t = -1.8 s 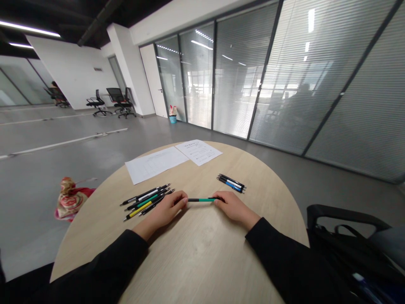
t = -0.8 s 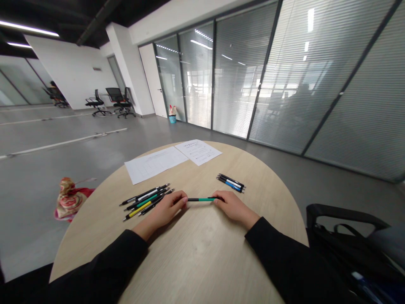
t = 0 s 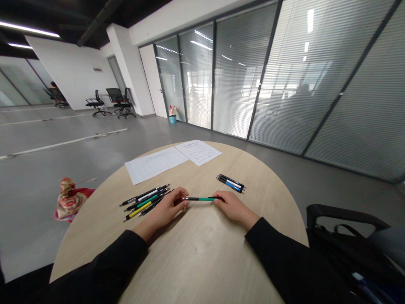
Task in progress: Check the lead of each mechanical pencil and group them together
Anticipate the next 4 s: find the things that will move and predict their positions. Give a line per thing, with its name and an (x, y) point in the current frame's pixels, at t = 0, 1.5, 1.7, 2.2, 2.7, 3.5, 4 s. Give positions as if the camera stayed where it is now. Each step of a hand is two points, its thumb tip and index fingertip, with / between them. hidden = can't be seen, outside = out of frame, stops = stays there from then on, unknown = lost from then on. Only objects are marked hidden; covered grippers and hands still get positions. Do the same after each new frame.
left hand: (188, 202)/(188, 199) (189, 200)/(186, 202) (187, 202)/(186, 201) (186, 200)/(186, 199) (182, 196)/(184, 195) (189, 205)/(183, 211) (191, 208)/(184, 212)

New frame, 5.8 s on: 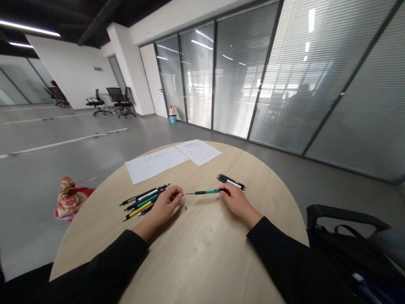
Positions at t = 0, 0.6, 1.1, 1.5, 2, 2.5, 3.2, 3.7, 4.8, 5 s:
thin dark lead refill: (190, 193) (190, 196) (190, 198) (189, 193) (187, 191) (190, 195) (192, 197) (199, 201) stops
left hand: (183, 195)/(182, 198) (187, 198)/(189, 196) (187, 200)/(189, 200) (182, 195)/(182, 198) (180, 194)/(180, 196) (183, 196)/(183, 198) (185, 198)/(186, 200) (188, 200)/(189, 202) (183, 200)/(183, 202) (183, 201)/(183, 203)
right hand: (222, 193)/(217, 192) (220, 194)/(215, 194) (221, 193)/(216, 192) (223, 190)/(218, 189) (222, 194)/(217, 193) (220, 200)/(215, 200) (216, 199)/(213, 198) (212, 203)/(212, 204) (215, 206)/(214, 208) (215, 206)/(215, 208)

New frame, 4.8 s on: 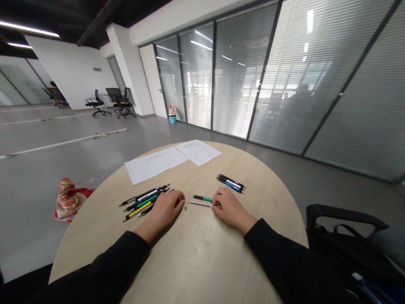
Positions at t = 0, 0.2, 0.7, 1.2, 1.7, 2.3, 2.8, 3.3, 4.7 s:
thin dark lead refill: (199, 204) (199, 204) (199, 204) (199, 204) (199, 204) (199, 204) (202, 205) (203, 210) (195, 195)
left hand: (183, 201)/(183, 203) (183, 201)/(183, 203) (179, 197)/(182, 199) (177, 197)/(181, 198) (179, 198)/(183, 200) (187, 198)/(188, 200) (193, 208)/(199, 204) (196, 209)/(197, 211) (187, 200)/(189, 204)
right hand: (215, 206)/(214, 209) (215, 207)/(214, 208) (216, 196)/(218, 201) (219, 192)/(225, 200) (219, 194)/(221, 201) (219, 198)/(216, 198) (218, 199)/(217, 202) stops

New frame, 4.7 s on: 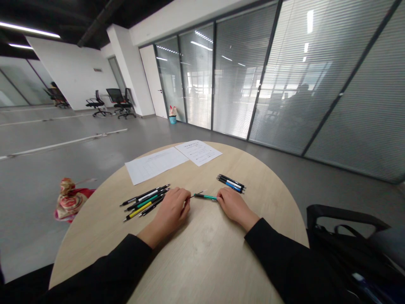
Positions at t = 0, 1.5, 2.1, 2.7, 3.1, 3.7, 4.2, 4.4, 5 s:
left hand: (188, 200)/(189, 204) (180, 195)/(182, 197) (189, 200)/(190, 200) (184, 196)/(185, 195) (185, 197)/(186, 199) (185, 198)/(186, 202) stops

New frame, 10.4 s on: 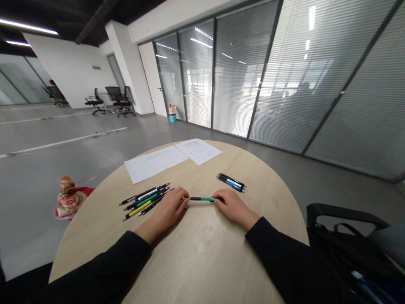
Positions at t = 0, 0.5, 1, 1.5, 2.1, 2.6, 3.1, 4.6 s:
left hand: (188, 199)/(188, 202) (187, 200)/(188, 202) (186, 198)/(187, 198) (189, 200)/(183, 207) (190, 205)/(183, 210) (188, 196)/(180, 208) (186, 190)/(176, 207) (186, 192)/(180, 209)

